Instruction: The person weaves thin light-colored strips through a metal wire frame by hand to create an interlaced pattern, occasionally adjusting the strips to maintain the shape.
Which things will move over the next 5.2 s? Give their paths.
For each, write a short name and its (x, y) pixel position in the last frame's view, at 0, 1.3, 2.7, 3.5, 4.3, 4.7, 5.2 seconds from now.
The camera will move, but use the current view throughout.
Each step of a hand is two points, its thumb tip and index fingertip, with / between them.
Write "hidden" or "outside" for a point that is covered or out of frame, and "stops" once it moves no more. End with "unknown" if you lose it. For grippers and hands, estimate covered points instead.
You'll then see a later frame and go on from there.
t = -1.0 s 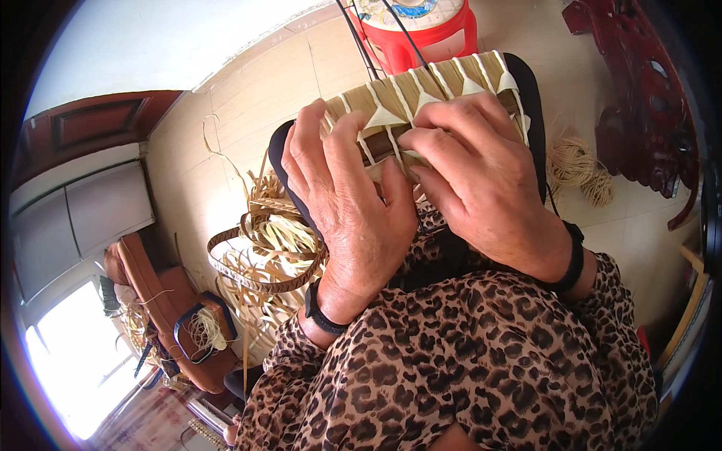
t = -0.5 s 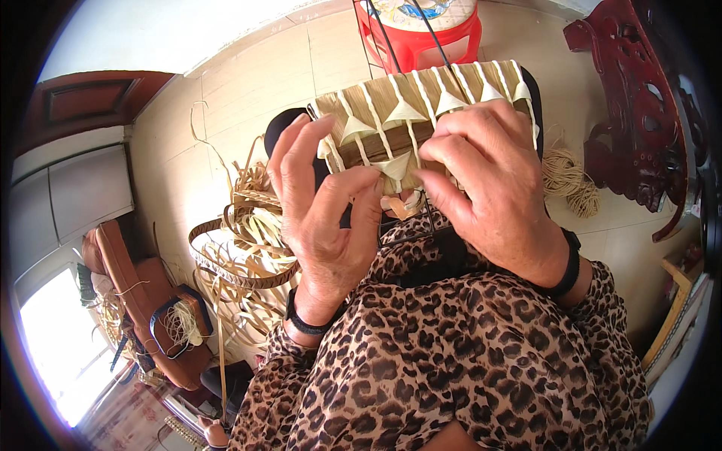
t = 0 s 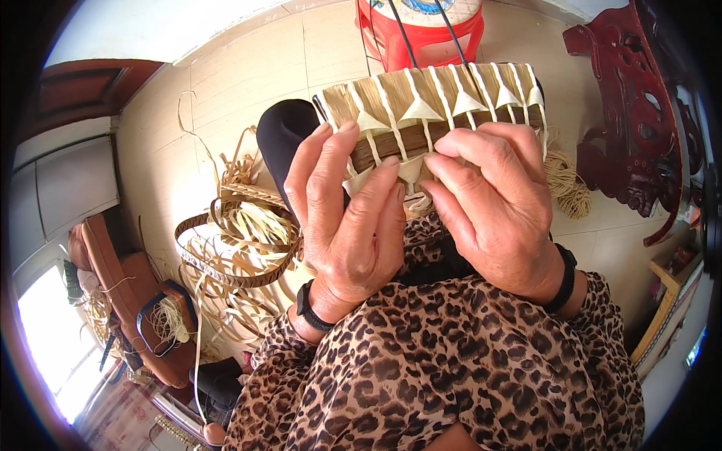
wire basket frame with woven strips: (431, 130) (435, 130) (422, 128) (430, 128) (423, 131) (416, 127) (399, 121)
left hand: (391, 174)/(394, 153) (417, 168)/(390, 119) (410, 175)/(350, 85) (403, 168)/(385, 95) (406, 161)/(368, 93) (382, 167)/(364, 138) (346, 147)/(352, 125)
right hand: (445, 171)/(445, 145) (456, 155)/(453, 121) (438, 137)/(434, 99) (430, 149)/(433, 137) (440, 161)/(432, 141) (436, 152)/(435, 136) (421, 152)/(405, 130)

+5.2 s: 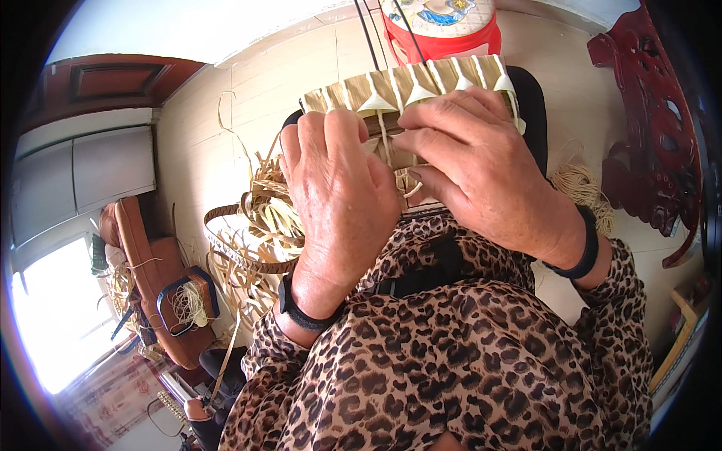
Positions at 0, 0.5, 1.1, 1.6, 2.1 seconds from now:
wire basket frame with woven strips: (413, 126) (412, 125) (416, 125) (436, 120) (445, 120)
left hand: (365, 149)/(368, 129) (367, 146)/(358, 123) (400, 155)/(392, 119) (372, 169)/(351, 155) (428, 146)/(359, 54)
right hand: (434, 157)/(416, 135) (486, 144)/(485, 127) (512, 139)/(511, 120) (522, 109)/(531, 76) (457, 126)/(449, 90)

